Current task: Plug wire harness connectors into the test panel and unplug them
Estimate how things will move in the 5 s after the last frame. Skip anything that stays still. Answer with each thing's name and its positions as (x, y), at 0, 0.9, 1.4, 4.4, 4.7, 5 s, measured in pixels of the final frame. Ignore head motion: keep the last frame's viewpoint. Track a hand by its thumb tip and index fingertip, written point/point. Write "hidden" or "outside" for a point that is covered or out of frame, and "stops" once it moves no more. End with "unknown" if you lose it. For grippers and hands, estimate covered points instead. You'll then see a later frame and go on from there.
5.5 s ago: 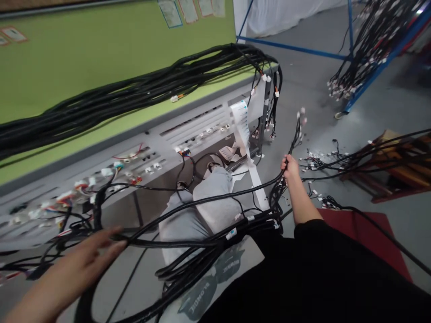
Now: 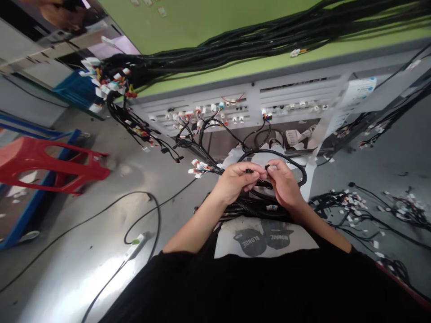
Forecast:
black wire harness with white connectors: (259, 170) (262, 172) (262, 174) (240, 162) (255, 184) (256, 190)
left hand: (260, 174)/(262, 172) (261, 176)/(260, 173) (258, 176)/(261, 175) (244, 148)/(245, 140) unknown
right hand: (268, 168)/(268, 167) (271, 174)/(263, 173) (269, 178)/(262, 179) unknown

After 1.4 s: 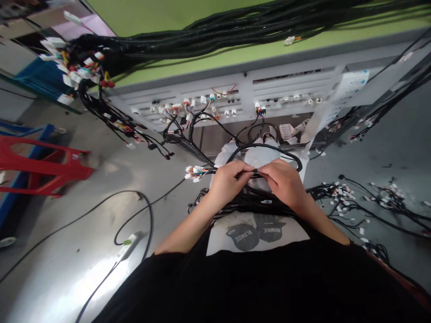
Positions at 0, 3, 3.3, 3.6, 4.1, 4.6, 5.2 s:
black wire harness with white connectors: (256, 170) (233, 158) (250, 179) (250, 186) (248, 190) (235, 180) (234, 177)
left hand: (251, 173)/(255, 171) (237, 143)/(237, 135) unknown

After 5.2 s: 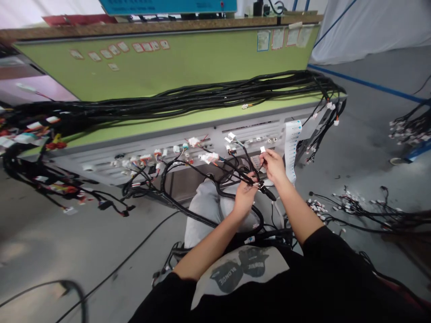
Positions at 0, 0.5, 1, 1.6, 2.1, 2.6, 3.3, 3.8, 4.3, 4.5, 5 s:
black wire harness with white connectors: (215, 223) (205, 217) (204, 215) (205, 211) (205, 213) stops
left hand: (260, 184)/(256, 174) (258, 169)/(254, 165) (257, 168)/(253, 164) (256, 168)/(253, 163) (254, 166)/(250, 163) (253, 166)/(249, 163) (254, 167)/(251, 164) (255, 167)/(251, 164) (255, 167)/(251, 164) (255, 167)/(251, 163) (258, 168)/(256, 164)
right hand: (261, 152)/(262, 154) (259, 140)/(260, 144) (260, 137)/(262, 141) (257, 121)/(254, 125) (279, 141)/(280, 143) (272, 146)/(271, 144) (272, 144)/(270, 143) (272, 139)/(272, 137) (278, 141)/(278, 141) (279, 143)/(278, 142) (279, 140)/(281, 135)

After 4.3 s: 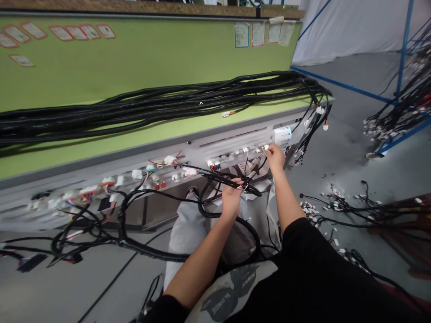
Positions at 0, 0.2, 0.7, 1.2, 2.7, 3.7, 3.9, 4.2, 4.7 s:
left hand: (244, 186)/(240, 181) (244, 186)/(239, 181) (248, 186)/(246, 181) (250, 187)/(249, 183) (252, 183)/(247, 172) (255, 181)/(253, 173) stops
right hand: (268, 151)/(267, 150) (269, 153)/(267, 152) (268, 148)/(269, 143) (212, 176)/(210, 169) (262, 147)/(266, 147) (261, 143)/(265, 143) (261, 143)/(264, 142) (251, 131)/(252, 126) (258, 134)/(249, 135)

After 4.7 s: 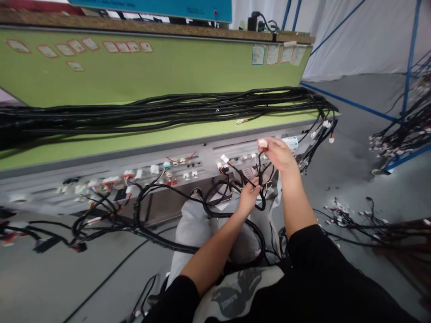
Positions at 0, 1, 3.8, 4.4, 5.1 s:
black wire harness with white connectors: (192, 249) (195, 250) (194, 247) (200, 258) (205, 261)
left hand: (261, 186)/(259, 178) (258, 185)/(257, 178) (264, 191)/(263, 184) (259, 199)/(259, 191) (157, 270)/(163, 251)

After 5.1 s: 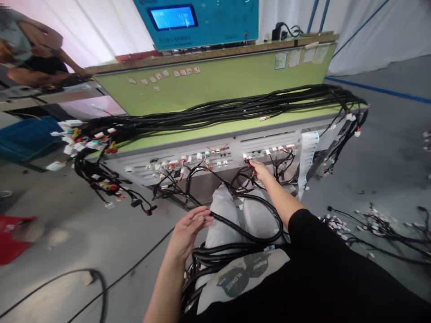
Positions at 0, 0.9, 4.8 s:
black wire harness with white connectors: (232, 226) (228, 224) (250, 234)
left hand: (204, 217)/(206, 209) (171, 194)/(167, 191) (213, 160)/(212, 163)
right hand: (250, 162)/(248, 164) (247, 175)/(248, 173) (323, 243)/(319, 239)

